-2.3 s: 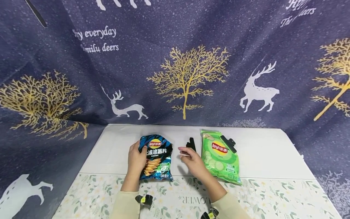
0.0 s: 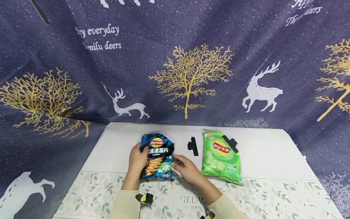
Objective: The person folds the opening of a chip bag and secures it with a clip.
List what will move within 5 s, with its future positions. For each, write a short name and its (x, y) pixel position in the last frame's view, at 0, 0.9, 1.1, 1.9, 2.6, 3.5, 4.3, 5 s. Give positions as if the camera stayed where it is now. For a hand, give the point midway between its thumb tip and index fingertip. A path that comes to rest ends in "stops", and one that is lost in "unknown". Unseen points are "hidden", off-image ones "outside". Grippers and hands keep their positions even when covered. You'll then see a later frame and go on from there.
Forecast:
blue and black chip bag: (157, 157) (157, 156) (157, 155) (158, 152) (160, 149) (161, 146) stops
left hand: (142, 145) (142, 143) (143, 143) (143, 141) (144, 138) stops
right hand: (171, 160) (172, 159) (172, 159) (174, 156) (175, 153) (177, 151) (179, 149) (180, 149)

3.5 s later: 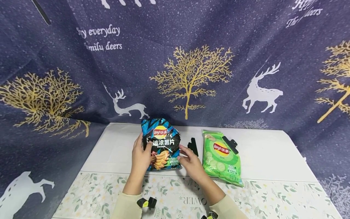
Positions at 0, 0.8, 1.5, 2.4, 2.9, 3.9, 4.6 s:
left hand: (144, 137) (145, 136) (144, 136) (143, 135) (142, 135) (138, 133) (142, 130)
right hand: (177, 151) (179, 150) (180, 149) (182, 146) (183, 145) (182, 142) (182, 142)

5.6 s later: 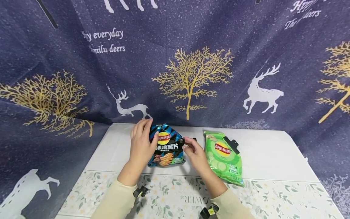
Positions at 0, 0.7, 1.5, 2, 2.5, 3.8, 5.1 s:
left hand: (154, 126) (160, 126) (160, 126) (160, 127) (159, 127) (160, 129) (161, 130)

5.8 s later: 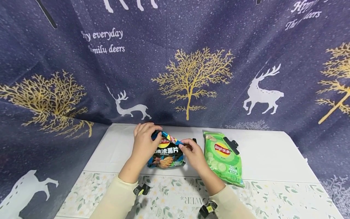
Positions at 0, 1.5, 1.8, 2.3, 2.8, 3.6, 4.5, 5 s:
right hand: (179, 145) (185, 145) (184, 145) (184, 145) (185, 145) (185, 147) (185, 151) (186, 153)

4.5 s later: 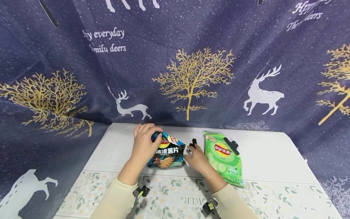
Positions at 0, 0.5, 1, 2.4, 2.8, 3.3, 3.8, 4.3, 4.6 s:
black bag clip: (194, 145) (193, 145) (193, 145) (190, 146) (189, 144) (189, 145) (187, 144) (185, 142) (184, 142)
right hand: (186, 151) (186, 153) (186, 152) (189, 145) (188, 143) stops

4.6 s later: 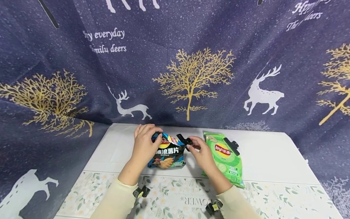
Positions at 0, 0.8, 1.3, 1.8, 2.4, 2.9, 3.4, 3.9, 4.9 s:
black bag clip: (184, 142) (184, 142) (182, 141) (181, 141) (180, 141) (180, 140) (179, 140) (178, 141) (176, 141)
right hand: (187, 141) (187, 142) (186, 142) (185, 143) (185, 143) (185, 141) (185, 141) (184, 141) (180, 140)

